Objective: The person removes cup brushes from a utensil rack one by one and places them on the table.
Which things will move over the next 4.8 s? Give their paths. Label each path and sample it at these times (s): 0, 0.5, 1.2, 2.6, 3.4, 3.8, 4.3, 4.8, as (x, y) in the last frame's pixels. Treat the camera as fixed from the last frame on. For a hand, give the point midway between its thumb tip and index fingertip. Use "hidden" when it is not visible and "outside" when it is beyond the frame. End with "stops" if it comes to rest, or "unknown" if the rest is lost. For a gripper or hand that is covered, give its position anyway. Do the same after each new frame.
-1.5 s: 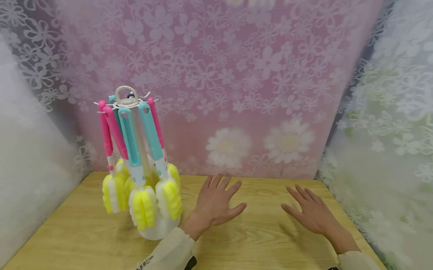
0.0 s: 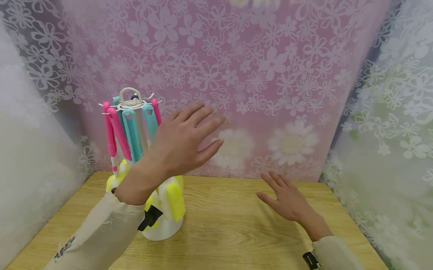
pink-handled yellow sponge brush: (166, 150) (166, 150) (166, 150) (164, 149) (184, 146) (212, 145) (223, 168) (217, 199)
left hand: (226, 131) (183, 96) (158, 97) (157, 103) stops
right hand: (265, 184) (261, 185) (260, 189) (172, 149) (187, 145) (215, 143) (226, 162) (220, 189)

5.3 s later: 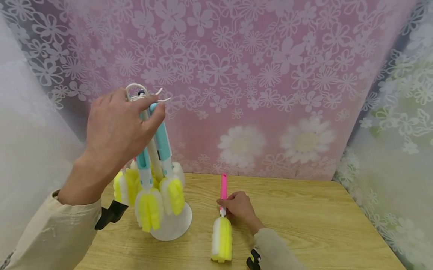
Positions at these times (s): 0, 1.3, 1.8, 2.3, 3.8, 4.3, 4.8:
white-handled white sponge brush: hidden (174, 157) (174, 157) (174, 157) (173, 156) (187, 154) (230, 155)
left hand: (165, 101) (163, 102) (157, 103) (150, 106) (152, 114) stops
right hand: (226, 204) (230, 198) (226, 182) (210, 172) (176, 162) (189, 160) (230, 160)

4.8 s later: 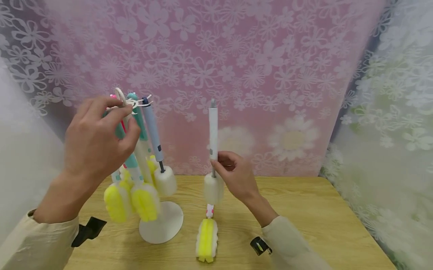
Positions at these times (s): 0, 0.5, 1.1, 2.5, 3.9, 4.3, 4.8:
white-handled white sponge brush: (214, 154) (247, 176) (238, 207) (226, 217) stops
blue-handled white sponge brush: (158, 149) (158, 149) (158, 149) (158, 149) (152, 147) (153, 146) (176, 138)
right hand: (217, 160) (249, 176) (241, 203) (235, 202) (156, 150) (159, 149) (184, 141)

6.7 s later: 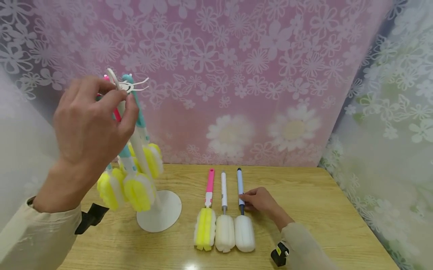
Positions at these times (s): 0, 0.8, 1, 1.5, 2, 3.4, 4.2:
teal-handled yellow sponge brush: (145, 133) (145, 133) (145, 133) (145, 133) (145, 133) (145, 133) (148, 146)
left hand: (131, 98) (127, 97) (122, 98) (116, 95) (118, 102) (127, 104) (129, 99)
right hand: (245, 197) (243, 198) (242, 198) (244, 199) (244, 199) (239, 175) (157, 141)

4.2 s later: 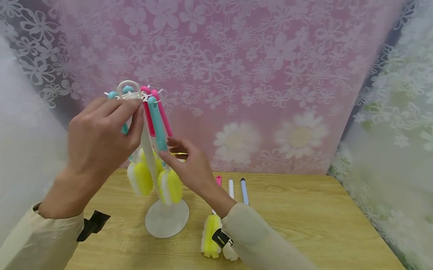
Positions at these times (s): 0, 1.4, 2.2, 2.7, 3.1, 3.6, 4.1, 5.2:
teal-handled yellow sponge brush: (162, 151) (265, 166) (270, 213) stops
pink-handled yellow sponge brush: (170, 134) (170, 134) (170, 134) (170, 134) (170, 134) (170, 134) (170, 134) (172, 148)
left hand: (144, 108) (141, 109) (144, 110) (144, 109) (144, 109) (145, 106) (137, 103) (144, 111)
right hand: (168, 147) (268, 147) (269, 197) (267, 200) (269, 199) (252, 177) (228, 166) (172, 144)

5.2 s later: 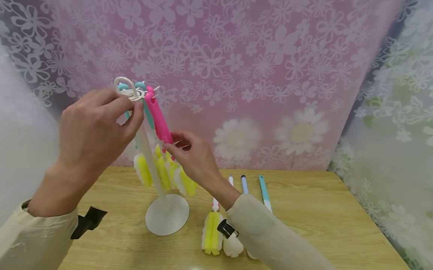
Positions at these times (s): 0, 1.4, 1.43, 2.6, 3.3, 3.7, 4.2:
pink-handled yellow sponge brush: (170, 146) (300, 184) (300, 186) (290, 216) stops
right hand: (170, 142) (301, 166) (300, 168) (291, 202) (295, 187) (284, 180) (268, 175)

